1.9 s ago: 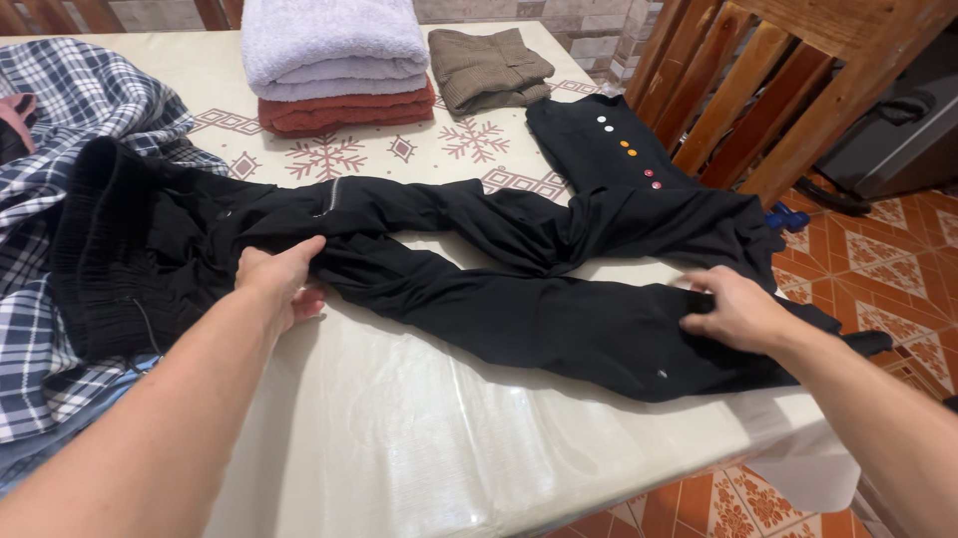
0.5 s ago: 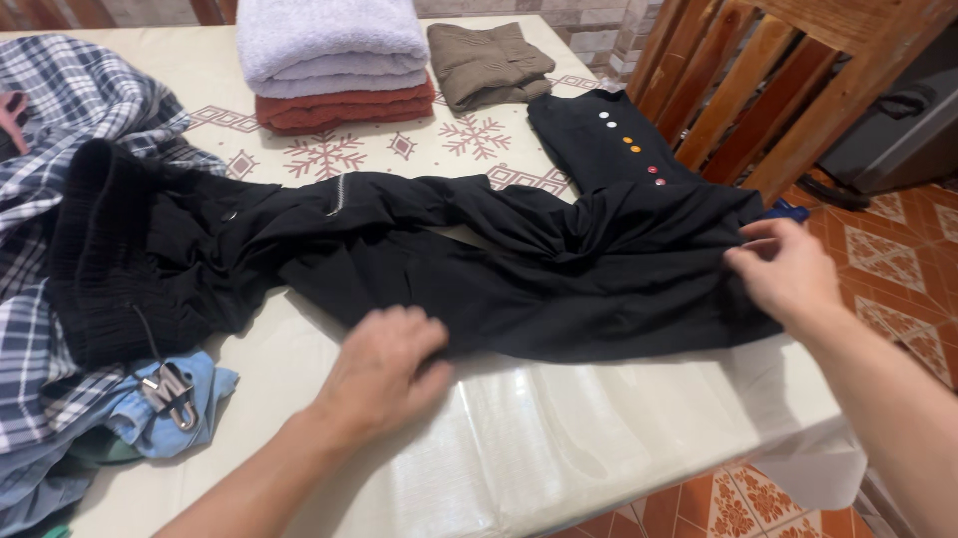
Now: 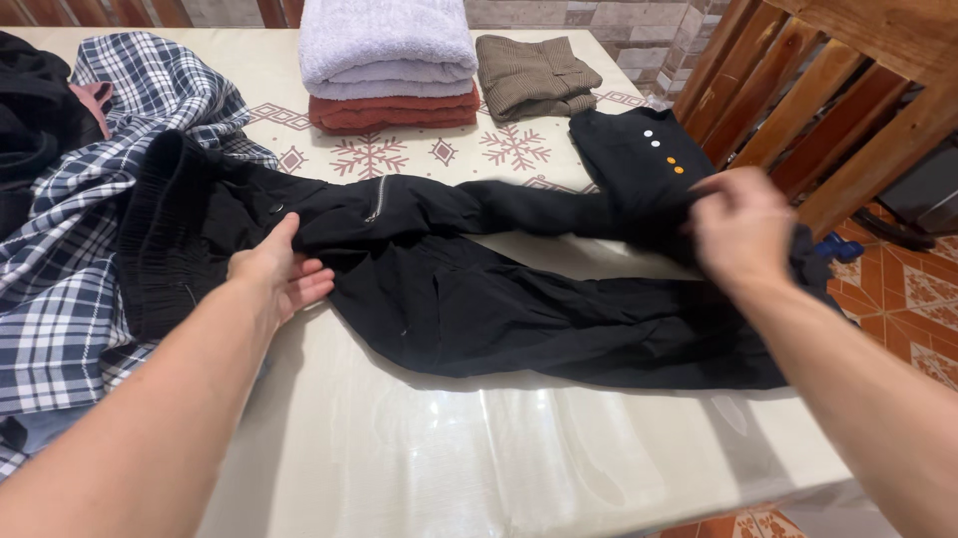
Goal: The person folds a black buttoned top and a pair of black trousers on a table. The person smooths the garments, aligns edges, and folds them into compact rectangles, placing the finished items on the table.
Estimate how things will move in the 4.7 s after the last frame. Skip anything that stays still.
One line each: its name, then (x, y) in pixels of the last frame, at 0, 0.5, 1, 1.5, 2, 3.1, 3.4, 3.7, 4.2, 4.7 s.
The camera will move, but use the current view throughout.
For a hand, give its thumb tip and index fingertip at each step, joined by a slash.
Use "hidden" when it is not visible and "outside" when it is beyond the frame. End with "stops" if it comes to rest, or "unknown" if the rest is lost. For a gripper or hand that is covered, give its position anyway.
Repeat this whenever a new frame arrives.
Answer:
black trousers: (449, 269) (454, 294) (459, 299) (464, 295) (470, 294) (437, 316) (441, 319) (438, 325) (505, 263) (493, 326)
left hand: (293, 219)/(305, 262) (260, 235)/(271, 241) (219, 264)/(129, 173) (201, 324)/(152, 248) (111, 275)/(102, 238) (360, 303)/(288, 245) (280, 306)/(274, 251) (301, 368)/(291, 348) (418, 305)/(346, 274) (324, 279)/(324, 269)
right hand: (710, 198)/(705, 182) (824, 326)/(830, 311) (517, 392)/(529, 279) (534, 395)/(533, 297) (653, 292)/(629, 282) (568, 388)/(571, 402) (538, 359)/(544, 342) (463, 318)/(462, 309) (456, 349)/(416, 267) (568, 315)/(550, 300)

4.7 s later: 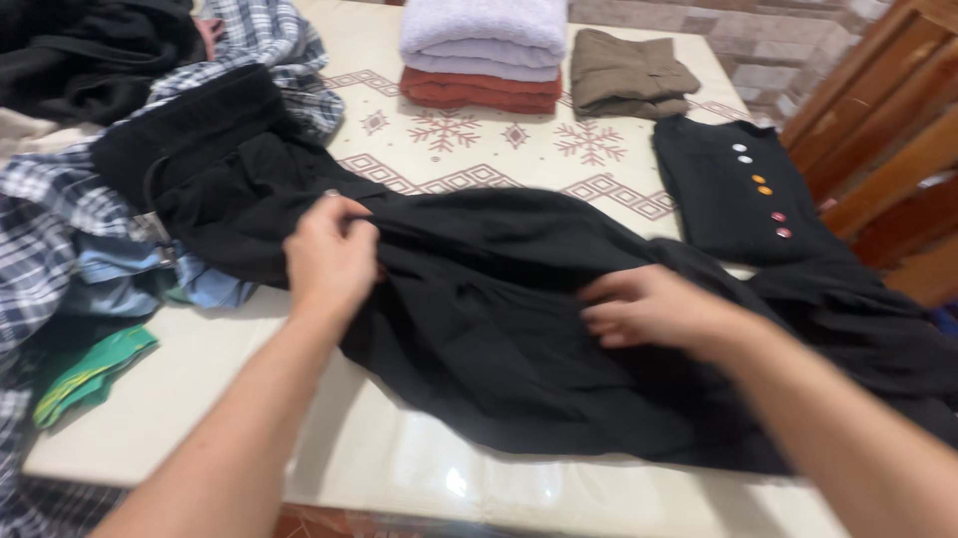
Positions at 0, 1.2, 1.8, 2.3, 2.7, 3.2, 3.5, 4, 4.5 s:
black trousers: (509, 306) (504, 343) (544, 289) (593, 294) (581, 299) (569, 294) (575, 305) (557, 326) (540, 315)
left hand: (363, 224)/(366, 216) (310, 266)/(293, 246) (542, 339)/(570, 290) (593, 378)/(591, 338) (567, 378)/(579, 349) (565, 385)/(559, 357) (594, 429)/(602, 406) (413, 293)/(393, 245) (343, 260)/(344, 252)
right hand: (588, 316)/(577, 299) (882, 419)/(882, 395) outside outside outside outside outside outside outside

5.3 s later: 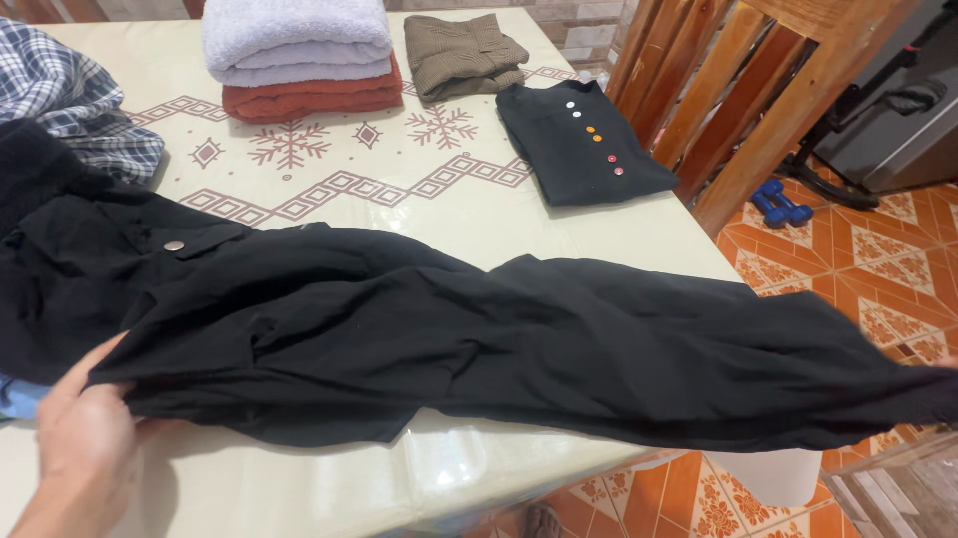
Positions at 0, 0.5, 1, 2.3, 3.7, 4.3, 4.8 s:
black trousers: (412, 329) (408, 332) (431, 297) (437, 249) (464, 243) (455, 242) (488, 255)
left hand: (122, 368)/(145, 326) (76, 343)/(97, 314) (193, 187)/(192, 182) (311, 253)/(314, 242) (496, 284)/(503, 283) (478, 275)/(491, 283) (530, 306)/(537, 299)
right hand: (868, 319)/(871, 356) (819, 369)/(816, 407) (850, 361)/(870, 361) (940, 314)/(941, 320) (873, 323)/(848, 346) (880, 330)/(862, 353) (915, 266)/(891, 273)

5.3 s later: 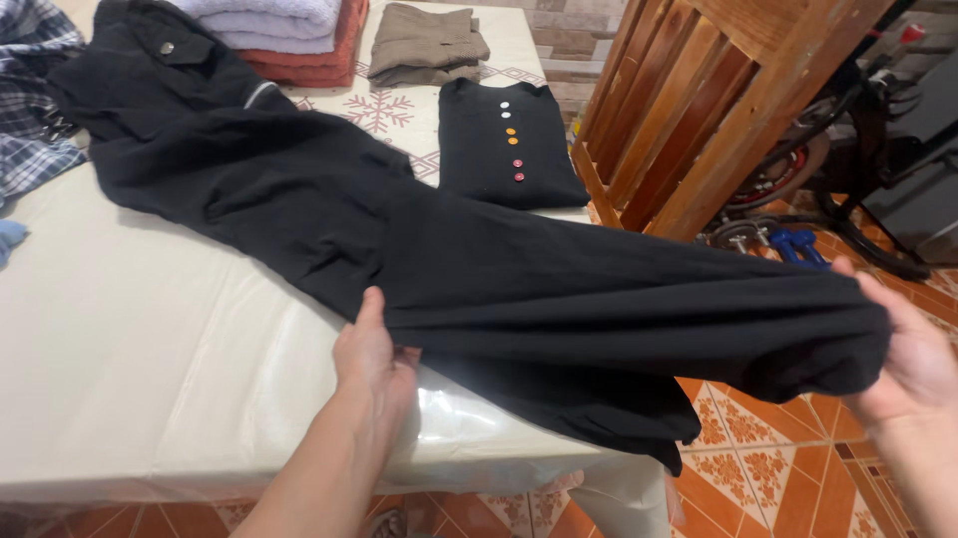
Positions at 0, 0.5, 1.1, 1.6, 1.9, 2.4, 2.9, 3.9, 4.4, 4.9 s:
black trousers: (337, 217) (345, 220) (357, 211) (341, 215) (328, 229) (298, 225) (322, 262) (319, 277) (336, 294) (296, 250)
left hand: (374, 286)/(383, 296) (355, 274)/(358, 279) (295, 233)/(303, 244) (154, 195)/(163, 181) (119, 202)/(130, 203) (111, 180)/(122, 179) (113, 237)/(99, 245) (361, 268)/(382, 253) (359, 252)/(373, 235) (278, 143)/(249, 107)
right hand: (864, 280)/(842, 269) (796, 358)/(789, 316) (792, 365)/(768, 368) (828, 403)/(807, 397) (765, 472)/(735, 476) (697, 412)/(698, 430) (748, 505)/(748, 497) (565, 402)/(583, 385) (542, 302)/(557, 300) (497, 237)/(520, 238)

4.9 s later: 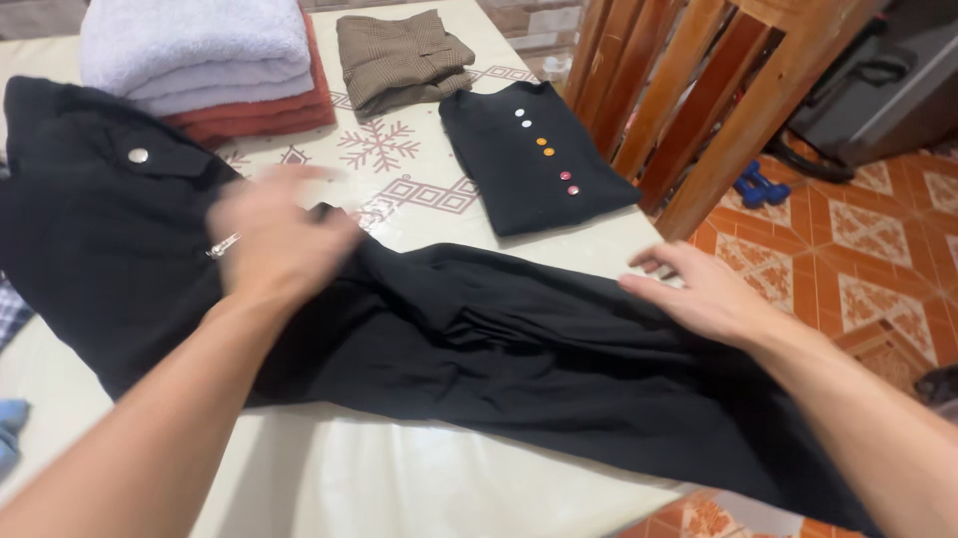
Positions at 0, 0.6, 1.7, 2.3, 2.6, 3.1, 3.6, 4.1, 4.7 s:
black trousers: (389, 329) (366, 354) (317, 365) (329, 377) (356, 284) (366, 280) (393, 292) (383, 273) (400, 277)
left hand: (363, 218)/(319, 181) (137, 329)/(69, 308) (149, 214)/(150, 226) (134, 223)/(174, 208) (123, 211)/(157, 163) (140, 149)/(118, 96) (246, 191)/(255, 169) (239, 153)/(235, 126) (217, 132)/(216, 123)
right hand: (628, 281)/(635, 272) (491, 298)/(498, 293) (344, 280)/(372, 283) (381, 324)/(394, 331) (457, 208)/(478, 205) (499, 230)/(507, 185) (516, 259)/(531, 248) (538, 237)/(560, 212) (568, 235)/(584, 249)

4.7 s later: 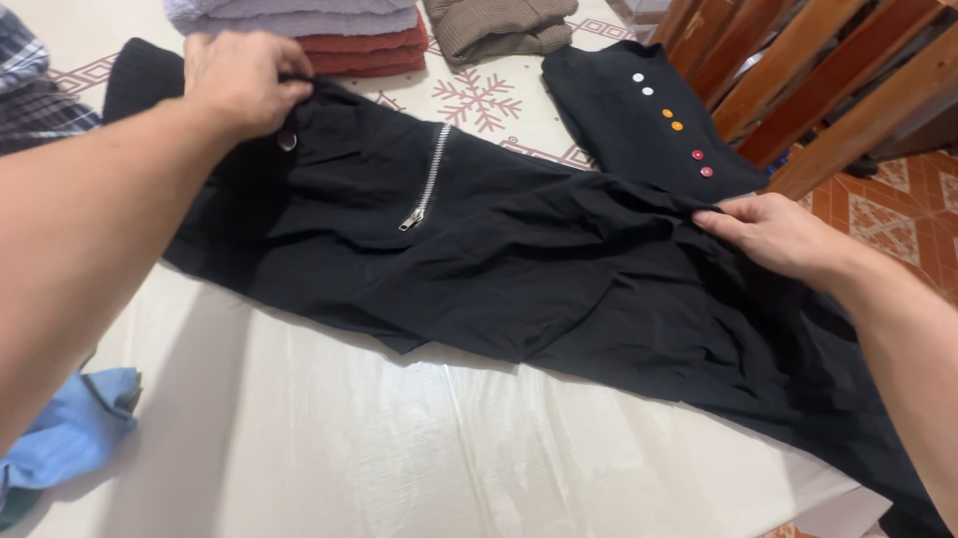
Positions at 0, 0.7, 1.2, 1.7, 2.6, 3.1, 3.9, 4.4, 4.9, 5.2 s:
black trousers: (516, 262) (519, 270) (518, 255) (519, 265) (530, 268) (558, 266) (566, 279) (581, 279) (640, 315) (597, 296)
left hand: (310, 90)/(306, 79) (491, 180)/(493, 155) (502, 135)/(497, 123) (413, 351)/(338, 284) (451, 357)/(395, 311) (420, 309)/(382, 298) (339, 298)/(300, 280) (333, 307)/(299, 288) (648, 280)/(563, 181) (742, 274)/(752, 271)
right hand: (708, 222)/(713, 236) (777, 242)/(771, 237) (816, 215)/(815, 213) (864, 374)/(907, 362) (957, 465)/(948, 480) (914, 448)/(895, 482) (925, 386)/(934, 385) outside outside (847, 360)/(820, 305)

